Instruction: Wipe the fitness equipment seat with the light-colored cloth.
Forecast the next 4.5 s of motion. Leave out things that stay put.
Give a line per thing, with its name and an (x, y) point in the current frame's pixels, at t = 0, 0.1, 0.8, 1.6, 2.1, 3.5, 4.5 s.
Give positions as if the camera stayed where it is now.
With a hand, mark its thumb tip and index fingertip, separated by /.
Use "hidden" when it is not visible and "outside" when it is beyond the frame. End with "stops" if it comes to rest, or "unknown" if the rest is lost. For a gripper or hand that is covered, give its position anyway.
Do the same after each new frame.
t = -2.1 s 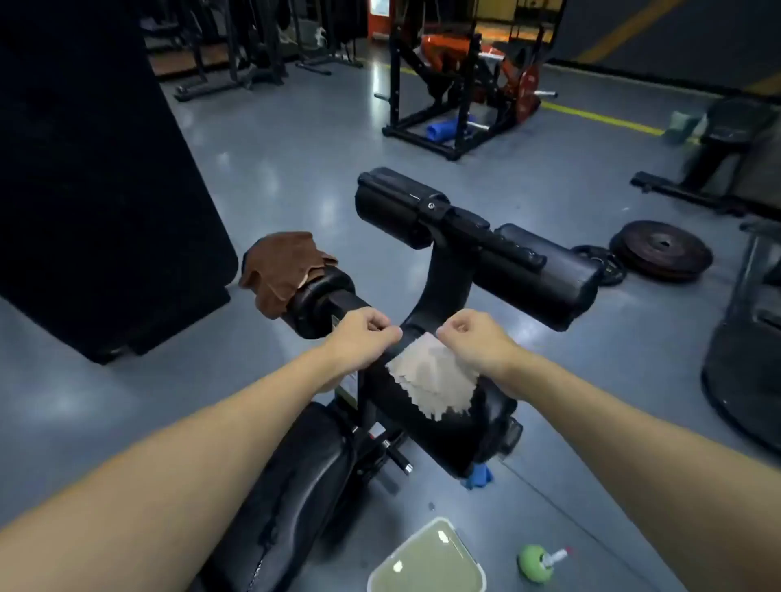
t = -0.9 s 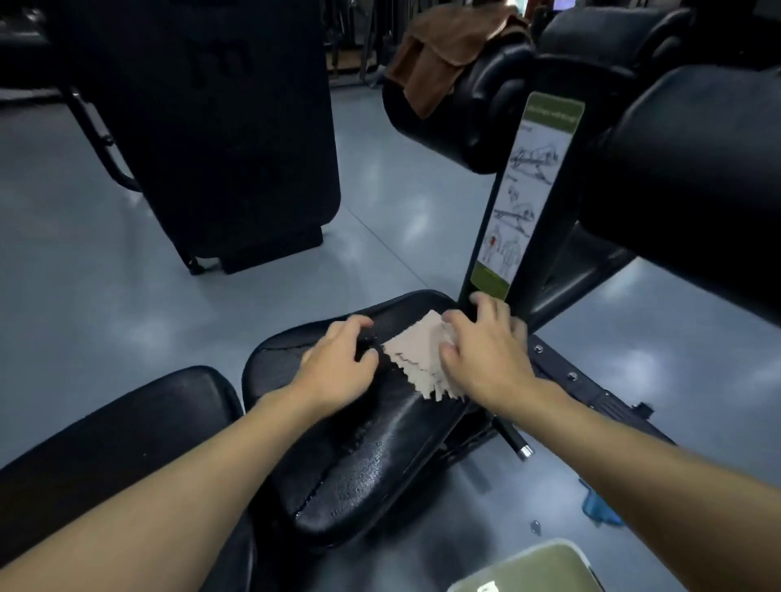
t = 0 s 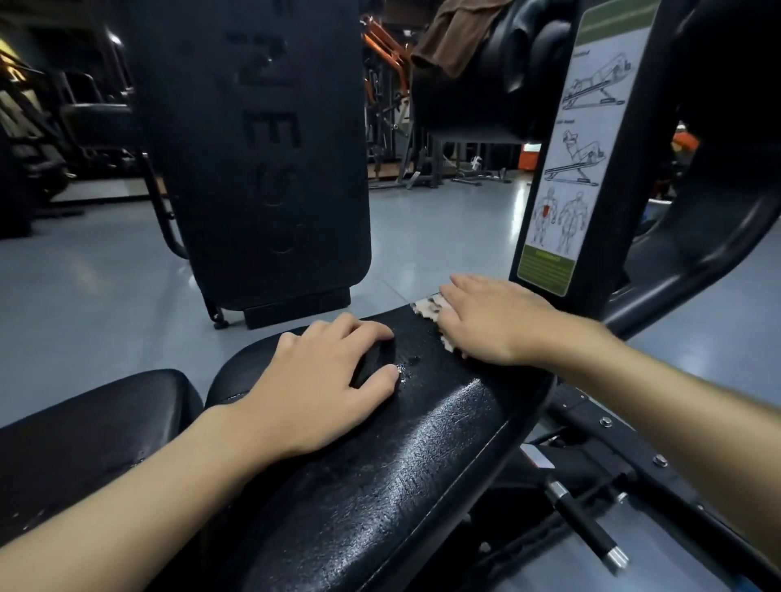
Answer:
small light beige cloth: (439, 317) (428, 309) (428, 339) (428, 379) (359, 320) (357, 446) (283, 367)
left hand: (398, 364)/(398, 334) (397, 364)/(397, 336) (359, 412)/(360, 349) (322, 438)/(332, 378) (307, 443)/(326, 378) (268, 467)/(285, 397) (223, 485)/(248, 410)
right hand: (439, 305)/(442, 290) (427, 293)/(437, 301) (432, 341)/(431, 304) (448, 402)/(432, 347) (364, 320)/(372, 323) (370, 492)/(359, 404) (287, 369)/(300, 354)

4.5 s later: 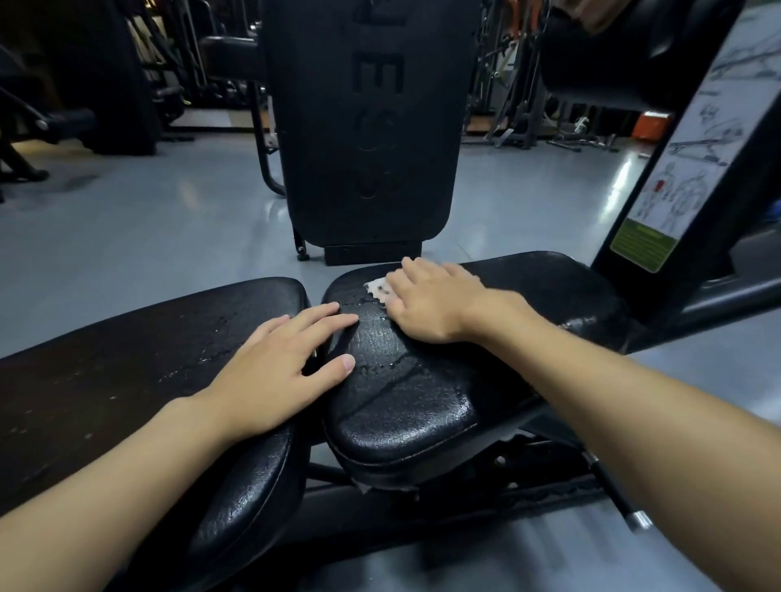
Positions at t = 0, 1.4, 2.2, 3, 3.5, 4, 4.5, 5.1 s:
small light beige cloth: (383, 290) (361, 337) (333, 280) (362, 413) (386, 371) (557, 301) (336, 384) (522, 283)
left hand: (350, 357)/(361, 315) (325, 361)/(329, 314) (306, 354)/(317, 316) (327, 360)/(352, 327) (326, 360)/(351, 325) (316, 363)/(350, 327) (314, 359)/(343, 323) (328, 366)/(334, 318)
right hand: (389, 292)/(396, 284) (361, 353)/(370, 318) (336, 279)/(346, 281) (400, 445)/(364, 420) (394, 385)/(398, 353) (574, 313)/(572, 281) (331, 415)/(345, 345) (541, 288)/(538, 265)

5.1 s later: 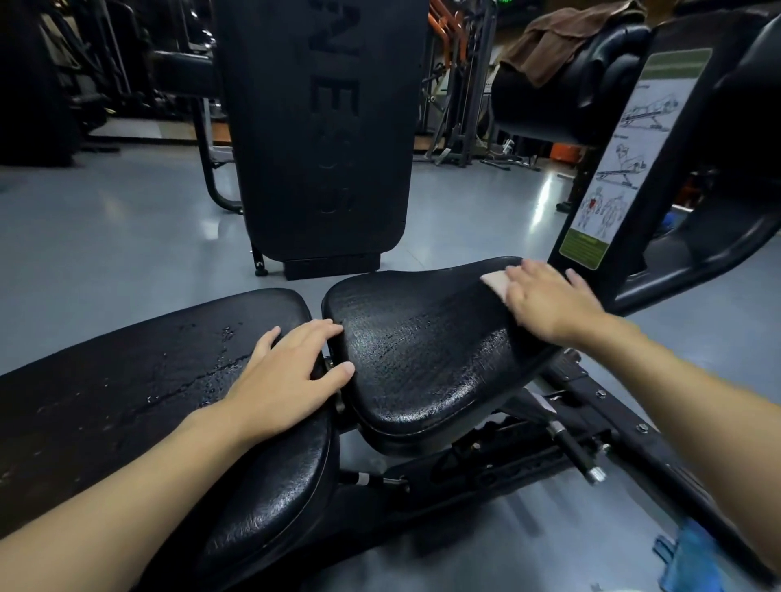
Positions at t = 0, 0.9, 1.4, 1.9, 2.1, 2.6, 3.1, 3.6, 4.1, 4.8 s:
small light beige cloth: (498, 283) (441, 287) (409, 279) (327, 301) (348, 349) (417, 372) (415, 385) (449, 362) (507, 343) (548, 282)
left hand: (352, 361)/(345, 321) (353, 362)/(338, 323) (355, 364)/(339, 320) (322, 347)/(326, 323) (324, 331)/(329, 313) (365, 340)/(385, 322) (372, 351)/(387, 323) (372, 349)/(387, 322) (376, 350)/(389, 328) (423, 353)/(412, 283)
right hand: (515, 286)/(508, 268) (449, 283)/(446, 268) (413, 279)/(421, 274) (330, 300)/(334, 298) (342, 363)/(341, 341) (433, 381)/(426, 357) (439, 394)/(429, 361) (470, 376)/(463, 338) (508, 357)/(535, 328) (548, 287)/(575, 287)

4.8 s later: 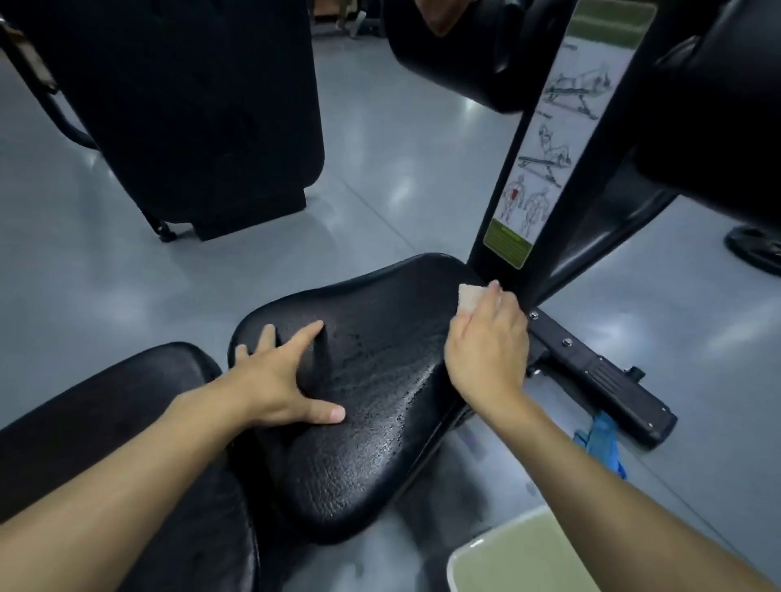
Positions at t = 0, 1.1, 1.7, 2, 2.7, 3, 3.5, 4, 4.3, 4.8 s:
small light beige cloth: (471, 298) (429, 260) (408, 260) (328, 288) (348, 277) (264, 307) (227, 336) (261, 318) (244, 330) (218, 381)
left hand: (346, 418)/(325, 318) (322, 377)/(297, 315) (309, 373)/(267, 315) (306, 371)/(264, 312) (273, 390)/(219, 336) (273, 390)/(221, 341) (216, 416)/(198, 361) (207, 426)/(187, 374) (204, 455)/(181, 398) (207, 496)/(198, 464)
right hand: (469, 314)/(499, 292) (414, 271)/(448, 256) (394, 261)/(424, 267) (313, 294)/(350, 292) (340, 271)/(373, 279) (246, 313)/(283, 310) (222, 330)/(245, 333) (213, 377)/(244, 371) (227, 386)/(227, 371) (228, 408)/(227, 394)

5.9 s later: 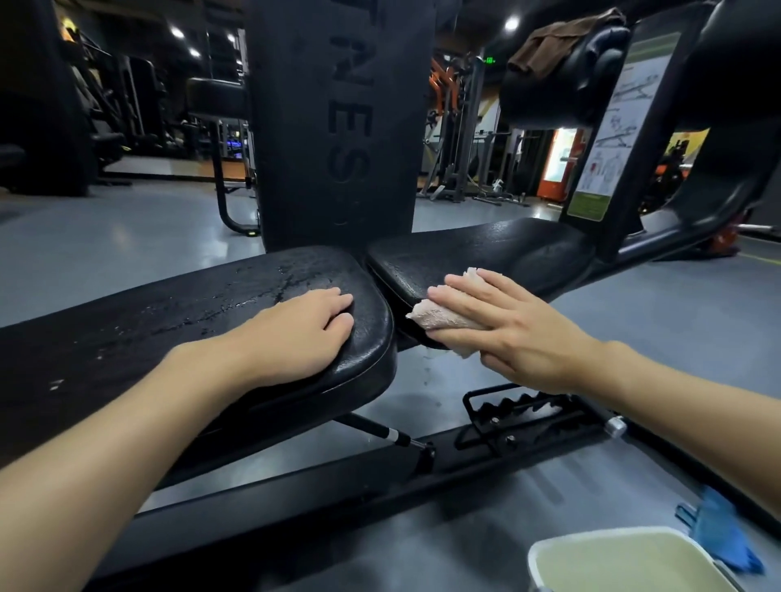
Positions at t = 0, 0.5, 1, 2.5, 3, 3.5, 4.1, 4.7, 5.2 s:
small light beige cloth: (444, 317) (467, 312) (351, 254) (298, 245) (304, 279) (285, 297) (280, 246) (259, 321) (256, 284)
left hand: (350, 311)/(355, 296) (332, 329)/(339, 297) (270, 321)/(293, 317) (241, 334)/(260, 291) (234, 328)/(257, 292) (206, 329)/(223, 283) (198, 338)/(228, 296) (203, 342)/(222, 295) (171, 348)/(210, 299)
right hand: (475, 339)/(435, 326) (487, 334)/(452, 316) (370, 280)/(333, 231) (290, 245)/(309, 244) (279, 296)/(306, 281) (253, 312)/(288, 292) (263, 250)/(283, 249) (234, 352)/(264, 321) (236, 307)/(252, 283)

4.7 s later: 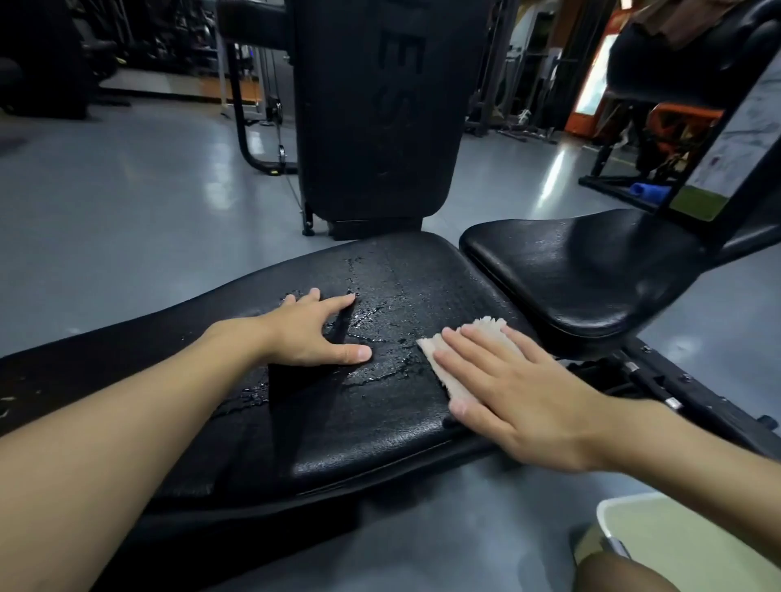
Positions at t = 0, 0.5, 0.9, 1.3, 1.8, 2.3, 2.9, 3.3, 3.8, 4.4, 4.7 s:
small light beige cloth: (449, 353) (407, 298) (389, 231) (387, 283) (436, 377) (406, 358) (360, 303) (335, 254) (388, 402) (329, 273) (317, 262)
left hand: (372, 356)/(352, 295) (351, 364)/(340, 297) (350, 364)/(340, 297) (350, 362)/(337, 296) (366, 406)/(350, 321) (364, 402)/(351, 315) (325, 390)/(314, 311) (323, 387)/(318, 307) (323, 390)/(312, 314) (300, 380)/(291, 311) (297, 380)/(289, 311)
right hand: (458, 396)/(433, 343) (403, 326)/(391, 290) (351, 246)/(357, 236) (373, 314)/(366, 285) (439, 374)/(424, 309) (438, 373)/(425, 360) (361, 306)/(362, 278) (339, 250)/(344, 238) (399, 423)/(383, 374) (332, 273)/(328, 255) (321, 263)/(320, 247)

